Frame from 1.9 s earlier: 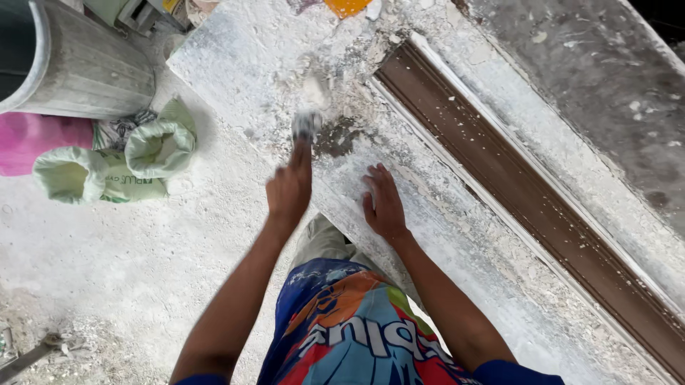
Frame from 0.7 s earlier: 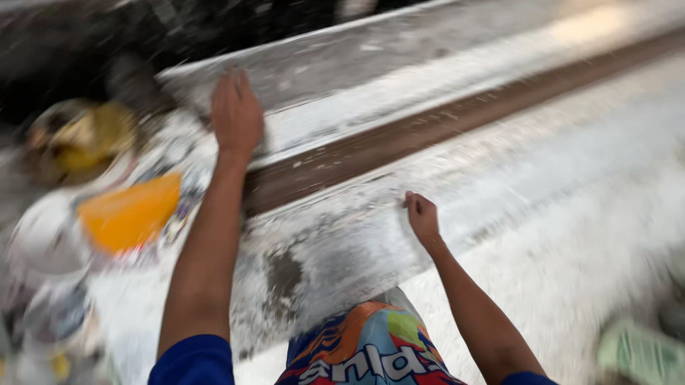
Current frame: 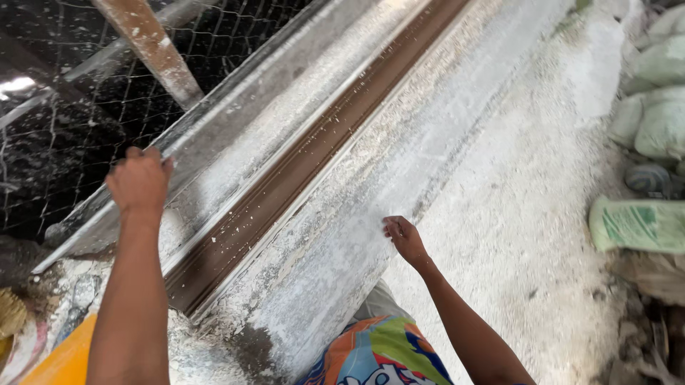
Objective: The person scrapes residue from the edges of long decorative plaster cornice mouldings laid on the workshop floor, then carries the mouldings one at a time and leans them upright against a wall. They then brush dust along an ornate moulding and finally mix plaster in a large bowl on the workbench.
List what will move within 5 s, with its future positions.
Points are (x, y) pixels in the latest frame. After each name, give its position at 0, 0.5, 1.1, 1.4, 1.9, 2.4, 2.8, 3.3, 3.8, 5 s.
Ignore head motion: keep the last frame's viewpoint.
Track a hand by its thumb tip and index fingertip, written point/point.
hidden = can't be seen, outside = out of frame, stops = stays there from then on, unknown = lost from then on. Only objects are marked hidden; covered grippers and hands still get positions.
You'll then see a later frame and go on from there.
long silver-grey ornate cornice mould: (289, 59) (352, 62) (384, 100) (432, 105) (452, 127) (420, 138) (397, 166) (391, 173) (431, 138) (374, 203)
left hand: (173, 160)/(152, 159) (202, 224)/(215, 188) (290, 297)/(291, 274) (288, 335)/(289, 314) (294, 361)/(303, 330) (308, 351)/(312, 317) (303, 334)/(314, 300) (322, 322)/(321, 293) outside (245, 341)/(255, 359)
right hand: (388, 219)/(382, 218) (397, 76)/(387, 80) (448, 34)/(423, 36) (482, 75)/(461, 74) (500, 110)/(474, 102) (479, 98)/(454, 95) (473, 98)/(452, 96) (454, 123)/(461, 124) (394, 158)/(406, 135) (320, 232)/(313, 208)

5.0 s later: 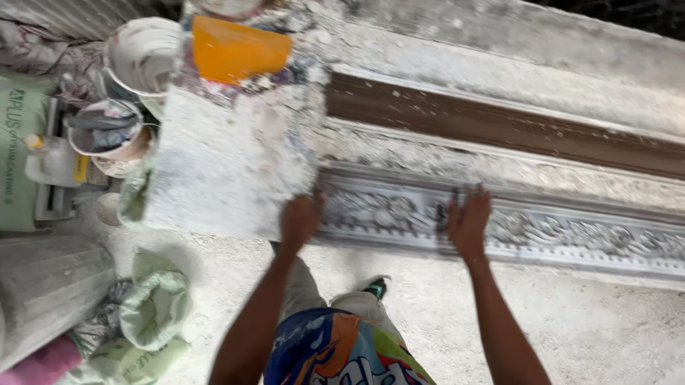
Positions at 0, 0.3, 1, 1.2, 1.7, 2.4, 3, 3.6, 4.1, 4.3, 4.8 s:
long silver-grey ornate cornice mould: (524, 228) (512, 227) (497, 238) stops
wide paintbrush with black-tipped handle: hidden outside outside outside outside outside outside outside (292, 87) (417, 181) outside
left hand: (326, 189)/(309, 208) (345, 208)/(328, 225) outside outside outside outside outside outside (363, 147)/(383, 134) (443, 202)/(458, 197) outside
right hand: (452, 196)/(470, 177) (376, 200)/(387, 182) (335, 170)/(345, 153) (303, 160)/(308, 137) (273, 156)/(282, 143) (178, 167)/(175, 155) (285, 126)/(282, 125) (352, 168)/(348, 168) (435, 305)/(434, 297) (447, 328)/(445, 321) (570, 382)/(569, 374)

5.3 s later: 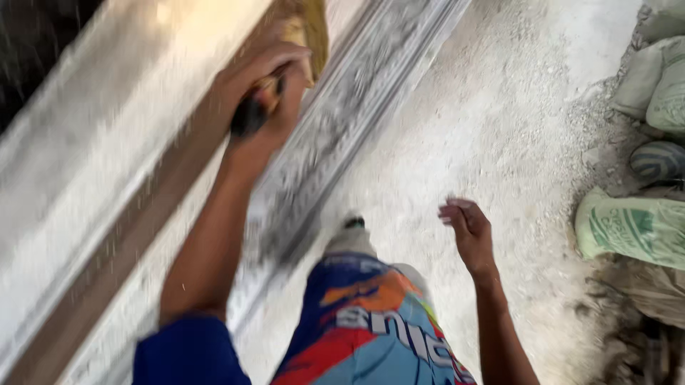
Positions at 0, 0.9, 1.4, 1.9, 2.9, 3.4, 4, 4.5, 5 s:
wide paintbrush with black-tipped handle: (284, 70) outside outside outside (446, 7) (378, 86) (289, 234) (208, 353) outside
left hand: (283, 61)/(282, 52) outside outside outside (449, 14)/(447, 8) (384, 99)/(386, 83) (290, 243)/(293, 235) (211, 364)/(216, 352) outside
right hand: (453, 212)/(448, 204) (537, 17)/(528, 19) outside outside (511, 16)/(502, 19) (455, 116)/(448, 115) (384, 261)/(380, 255) (294, 370)/(292, 358) outside

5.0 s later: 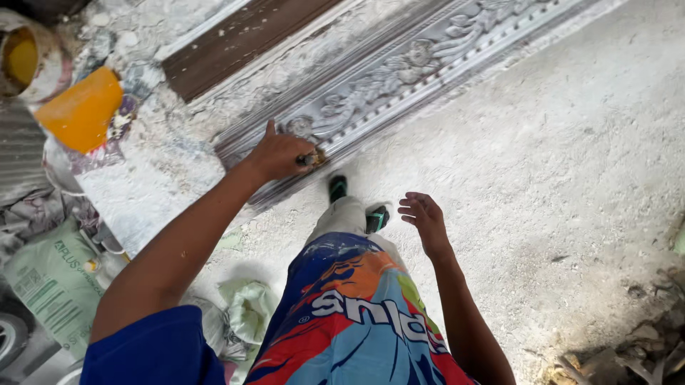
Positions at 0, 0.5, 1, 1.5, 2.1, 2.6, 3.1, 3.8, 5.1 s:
wide paintbrush with black-tipped handle: (310, 159) (245, 204) (291, 107) outside outside outside outside outside outside
left hand: (308, 169)/(313, 154) (236, 202)/(243, 195) (305, 107)/(304, 102) outside outside outside outside outside outside
right hand: (413, 197)/(406, 193) (364, 154)/(359, 151) (418, 165)/(412, 162) (552, 104)/(542, 101) outside outside outside outside outside

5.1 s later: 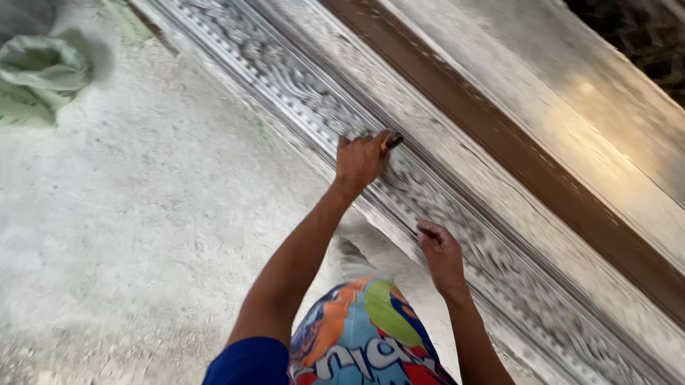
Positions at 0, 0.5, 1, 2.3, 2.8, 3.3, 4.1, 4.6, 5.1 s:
wide paintbrush with black-tipped handle: (385, 144) (267, 52) outside (244, 21) (285, 75) outside (268, 66) (295, 77) (326, 89)
left hand: (391, 153)/(388, 129) (269, 56)/(267, 36) outside (245, 23)/(245, 25) (281, 76)/(286, 74) outside (278, 70)/(277, 63) (306, 80)/(301, 92) (333, 95)/(338, 87)
right hand: (420, 235)/(418, 223) (313, 133)/(309, 136) (257, 76)/(257, 81) (269, 116)/(270, 115) (278, 137)/(279, 135) (305, 136)/(302, 133) (362, 151)/(357, 148) (357, 167)/(354, 161) (365, 210)/(365, 206)

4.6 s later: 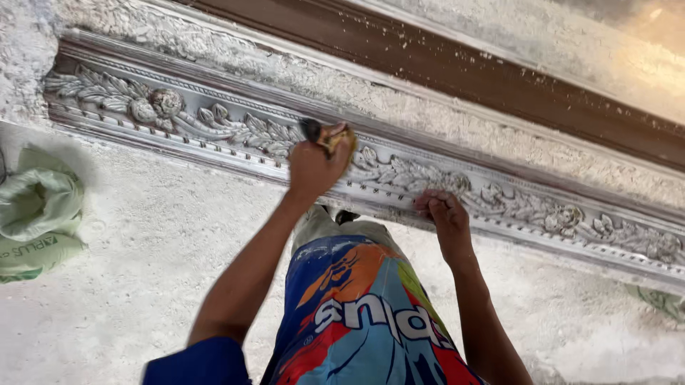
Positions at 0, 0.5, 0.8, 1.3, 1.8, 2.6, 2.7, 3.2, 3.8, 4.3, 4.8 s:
wide paintbrush with black-tipped handle: (331, 139) (376, 144) (454, 179) (465, 171) (426, 159) (573, 212) (562, 197) (549, 187) (617, 225) (637, 231) (559, 208)
left hand: (347, 141)/(341, 148) (389, 151)/(385, 133) (453, 183)/(452, 167) (468, 175)/(460, 164) (452, 163)/(439, 160) (559, 216)/(544, 206) (565, 212)/(545, 210) (564, 194)/(542, 198) (626, 230)/(615, 218) (650, 235)/(649, 215) (583, 214)/(557, 213)
right hand: (435, 201)/(425, 193) (456, 234)/(449, 226) (461, 253)/(455, 245) (495, 248)/(487, 239) (562, 236)/(550, 228) (587, 273)/(579, 263) (591, 275)/(583, 265) (607, 274)/(595, 265) (652, 269)/(640, 261) (683, 293)/(670, 284) outside/(674, 291)

